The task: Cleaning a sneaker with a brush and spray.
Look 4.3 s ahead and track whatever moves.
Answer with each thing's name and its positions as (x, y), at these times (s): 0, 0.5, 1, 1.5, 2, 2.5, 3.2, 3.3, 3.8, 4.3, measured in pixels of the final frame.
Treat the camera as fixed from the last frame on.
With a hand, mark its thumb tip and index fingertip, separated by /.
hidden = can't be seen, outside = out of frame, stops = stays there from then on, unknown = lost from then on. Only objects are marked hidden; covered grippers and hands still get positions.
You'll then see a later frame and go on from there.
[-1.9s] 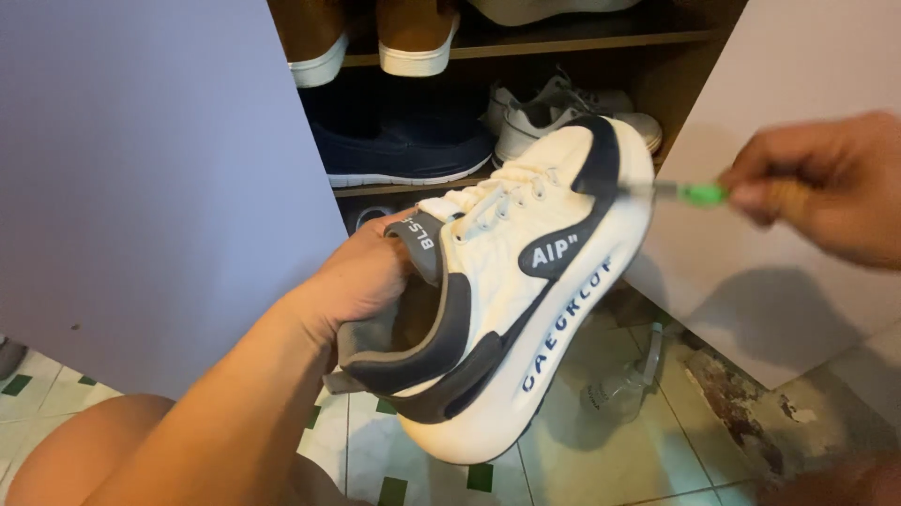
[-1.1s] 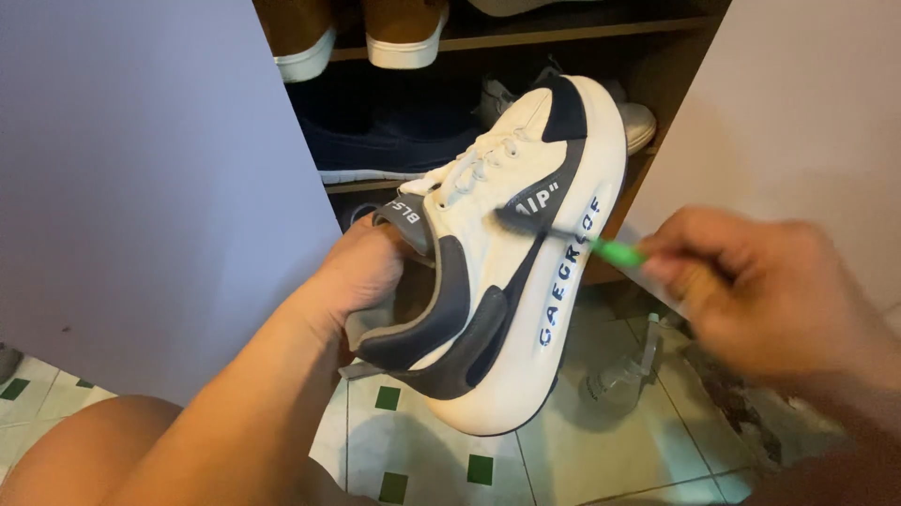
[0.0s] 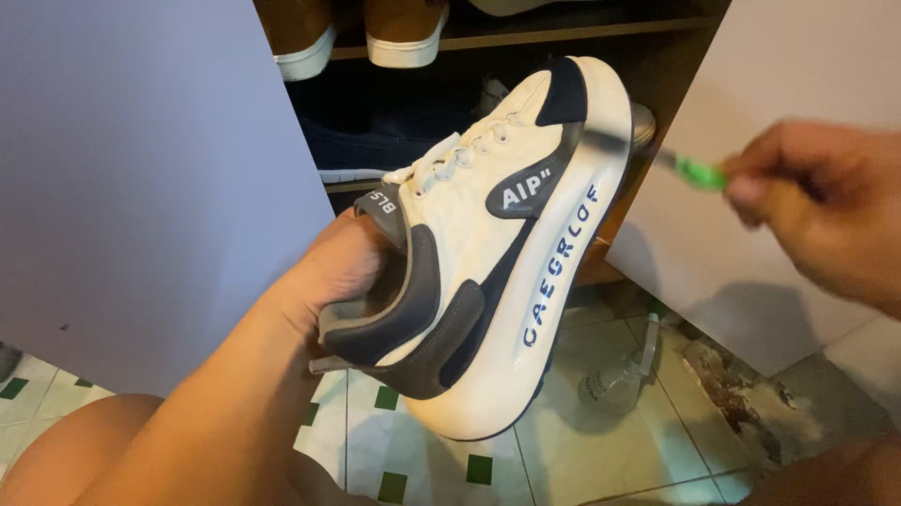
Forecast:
white and navy sneaker: (493, 253) (482, 266) (470, 280) (506, 278) (603, 253) (601, 261) (498, 264) (492, 265) (466, 237) (488, 247)
green and black toothbrush: (694, 171) (702, 159) (720, 152) (722, 123) (712, 163) (644, 71) (596, 41) (601, 73) (634, 27) (612, 80)
left hand: (429, 201)/(454, 213) (418, 220)/(442, 214) (402, 222)/(428, 221) (432, 229)/(454, 211) (576, 290)/(554, 169) (491, 177)/(577, 188) (390, 167)/(503, 169) (378, 158)/(503, 158) (371, 144)/(492, 146) (421, 152)/(509, 175)
right hand: (748, 169)/(732, 174) (745, 154)/(737, 164) (748, 171)/(740, 186) (743, 137)/(739, 148) (666, 166)/(645, 181) (627, 139)/(596, 146) (614, 73)/(594, 95) (614, 102)/(601, 115) (660, 56)/(649, 63) (651, 96)/(648, 95)

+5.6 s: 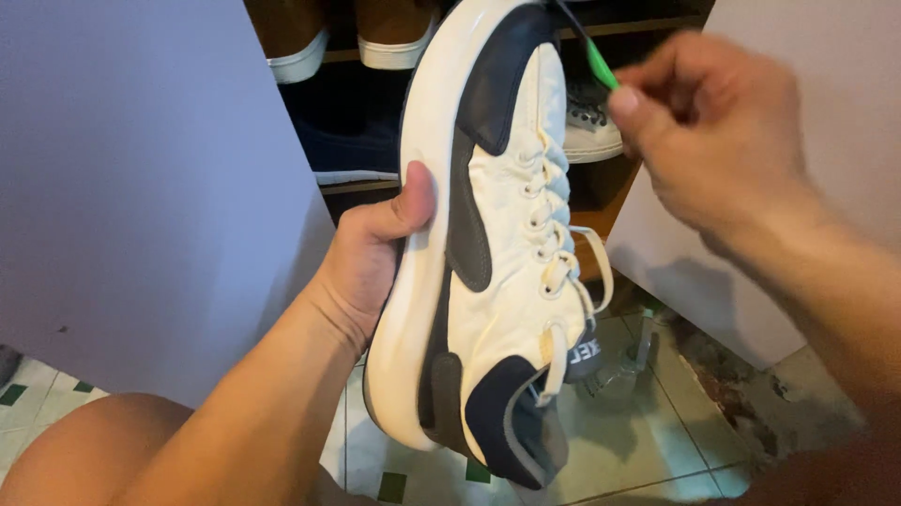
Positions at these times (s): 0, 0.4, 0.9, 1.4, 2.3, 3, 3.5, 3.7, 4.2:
white and navy sneaker: (476, 246) (460, 249) (456, 246) (446, 242) (469, 293) (476, 281) (467, 273) (457, 261) (451, 257)
green and black toothbrush: (598, 63) (609, 36) (582, 23) (619, 43) (581, 128) (559, 147) (641, 90) (611, 98) (571, 158)
left hand: (411, 165)/(506, 191) (381, 177)/(488, 197) (383, 181)/(483, 203) (367, 157)/(466, 176) (455, 226)/(485, 252) (474, 221)/(497, 224) (447, 214)/(491, 223) (432, 210)/(477, 225) (414, 205)/(466, 230)
right hand: (625, 96)/(622, 96) (636, 51)/(626, 45) (618, 46)/(604, 38) (639, 63)/(630, 58) (610, 141)/(601, 137) (596, 150)/(587, 145) (679, 96)/(669, 99) (650, 116)/(646, 112) (613, 169)/(604, 162)

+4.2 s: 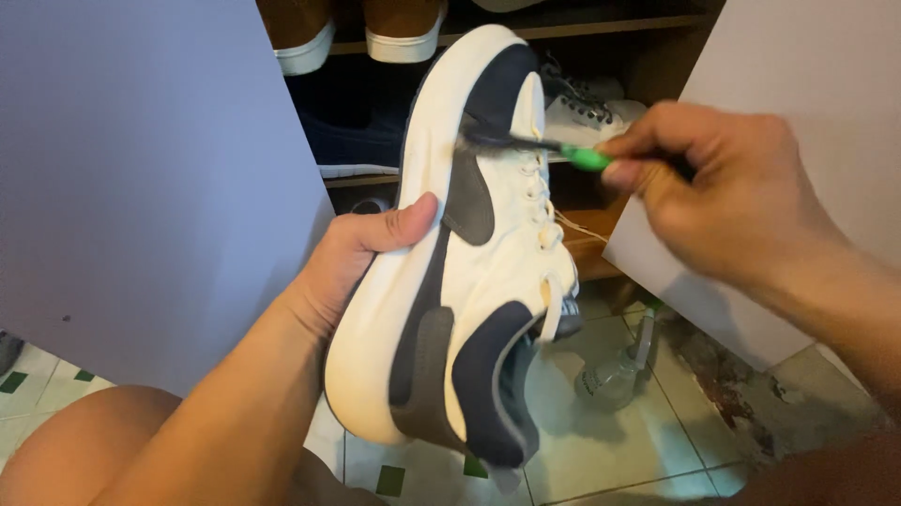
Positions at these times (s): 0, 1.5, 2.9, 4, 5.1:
white and navy sneaker: (458, 253) (346, 257) (381, 254) (477, 142) (480, 170)
green and black toothbrush: (580, 156) (572, 88) (600, 156) (679, 116) (652, 142)
left hand: (422, 200)/(472, 227) (383, 187)/(510, 237) (390, 172)/(510, 189) (503, 73)/(611, 97) (508, 109)/(612, 119)
right hand: (623, 168)/(613, 161) (597, 118)/(592, 114) (613, 174)/(614, 171) (702, 129)/(699, 127) (685, 157)/(683, 148)

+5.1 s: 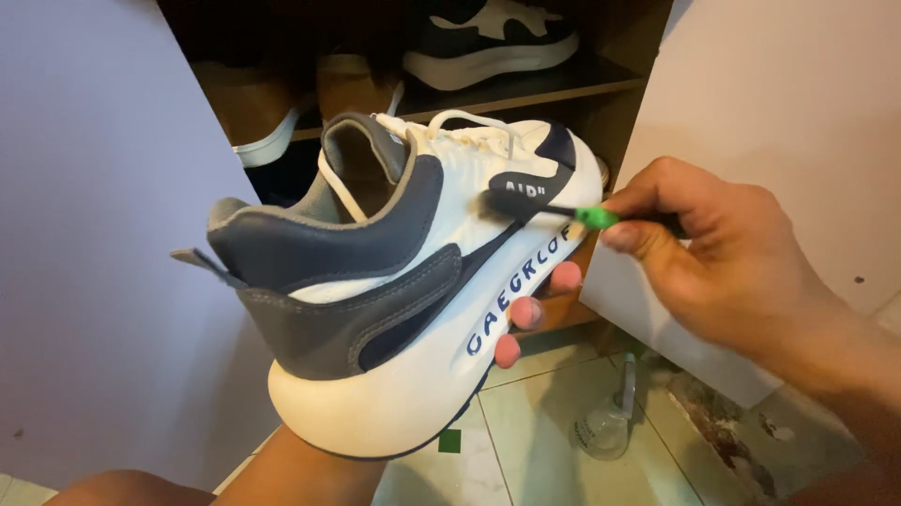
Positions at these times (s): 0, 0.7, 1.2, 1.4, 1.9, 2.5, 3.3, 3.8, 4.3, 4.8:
white and navy sneaker: (415, 274) (395, 275) (368, 274) (367, 273) (368, 261) (380, 256) (343, 254) (372, 280) (398, 293) (377, 300)
green and black toothbrush: (591, 216) (579, 245) (592, 215) (576, 232) (598, 228) (576, 252) (538, 327) (600, 246) (623, 239) (580, 301)
left hand: (433, 222)/(538, 214) (389, 190)/(528, 201) (360, 161)/(510, 183) (349, 158)/(519, 173) (360, 193)/(523, 237) (379, 223)/(495, 236) (370, 213)/(490, 201) (419, 219)/(507, 202) (508, 284)/(509, 204) (485, 325)/(491, 249)
right hand: (623, 228)/(620, 220) (617, 236)/(613, 219) (621, 227)/(612, 217) (618, 235)/(606, 221) (648, 228)/(626, 218) (625, 242)/(603, 231) (580, 334)/(578, 327) (617, 283)/(617, 283) (647, 276)/(647, 272) (622, 307)/(623, 305)

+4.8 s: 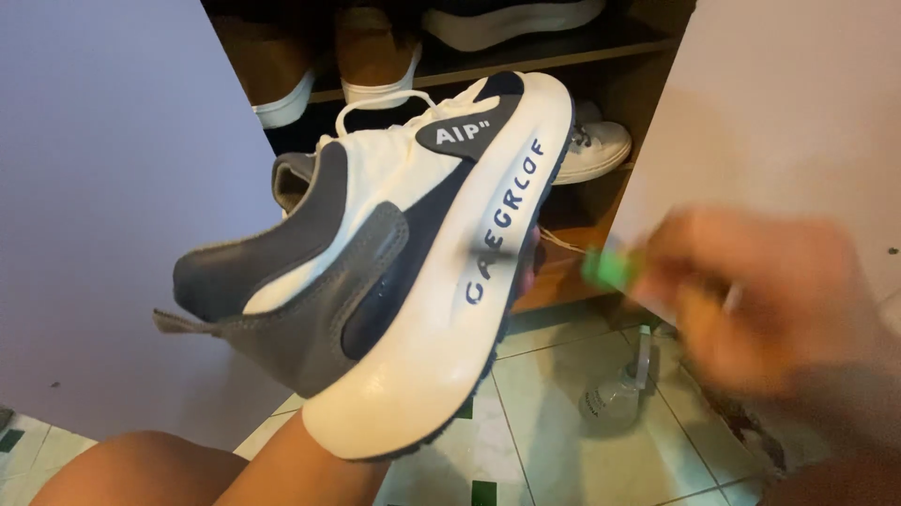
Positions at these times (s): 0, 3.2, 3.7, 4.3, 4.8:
white and navy sneaker: (401, 260) hidden (380, 315) (390, 311) (440, 304)
green and black toothbrush: (605, 267) (670, 141) (639, 155) (641, 162) (617, 164)
right hand: (649, 273)/(650, 271) (679, 170)/(672, 199) (651, 183)/(644, 208) (666, 172)/(665, 206) (626, 186)/(628, 219)

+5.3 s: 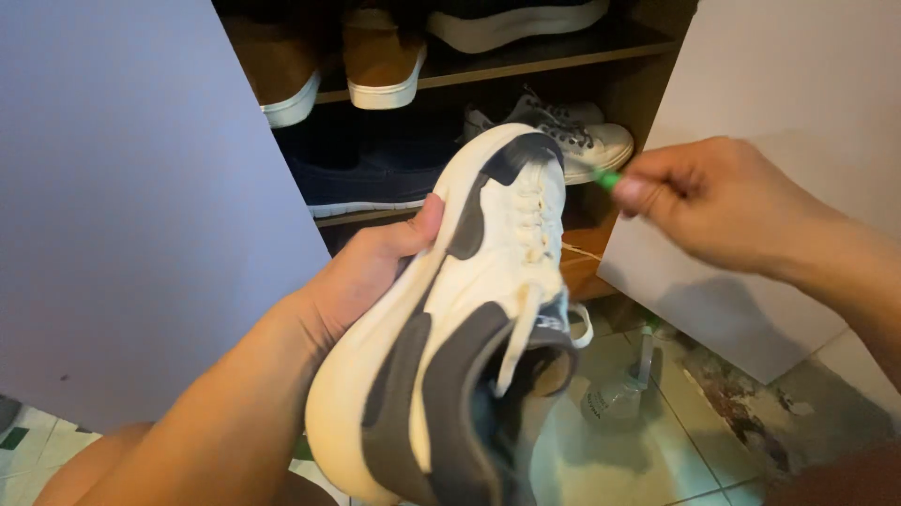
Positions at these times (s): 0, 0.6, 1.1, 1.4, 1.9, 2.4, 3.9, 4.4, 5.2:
white and navy sneaker: (458, 316) (472, 319) (475, 300) (476, 289) (473, 285) (468, 292) (482, 289) (477, 270) (345, 259)
green and black toothbrush: (605, 179) (597, 215) (594, 262) (589, 308) (624, 190) (617, 230) (606, 102) (626, 112) (591, 130)
left hand: (434, 197)/(498, 239) (458, 208)/(494, 261) (463, 197)/(493, 244) (457, 189)/(491, 230) (449, 176)/(486, 235) (433, 177)/(483, 225) (428, 200)/(495, 236) (413, 187)/(493, 221) (372, 187)/(421, 187)
right hand: (614, 197)/(622, 216) (622, 224)/(634, 246) (615, 271)/(626, 284) (603, 300)/(622, 320) (640, 231)/(638, 240) (635, 227)/(633, 236) (619, 128)/(625, 150) (637, 129)/(639, 163) (599, 161)/(595, 207)

